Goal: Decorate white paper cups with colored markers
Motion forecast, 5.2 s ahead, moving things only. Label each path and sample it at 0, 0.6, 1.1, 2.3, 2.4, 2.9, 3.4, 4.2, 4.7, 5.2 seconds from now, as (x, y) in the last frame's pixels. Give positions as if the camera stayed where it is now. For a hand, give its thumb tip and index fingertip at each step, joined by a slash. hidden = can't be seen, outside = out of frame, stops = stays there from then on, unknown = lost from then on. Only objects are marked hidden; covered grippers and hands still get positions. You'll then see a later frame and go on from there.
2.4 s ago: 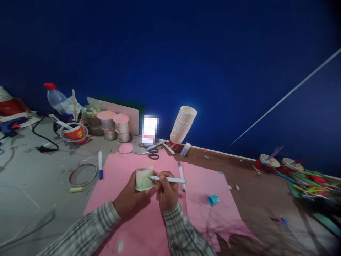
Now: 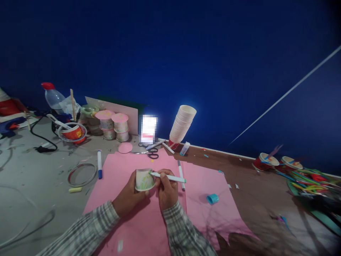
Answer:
left hand: (152, 191)/(148, 172) (152, 192)/(148, 172) (146, 188)/(147, 171) (150, 189)/(145, 175) stops

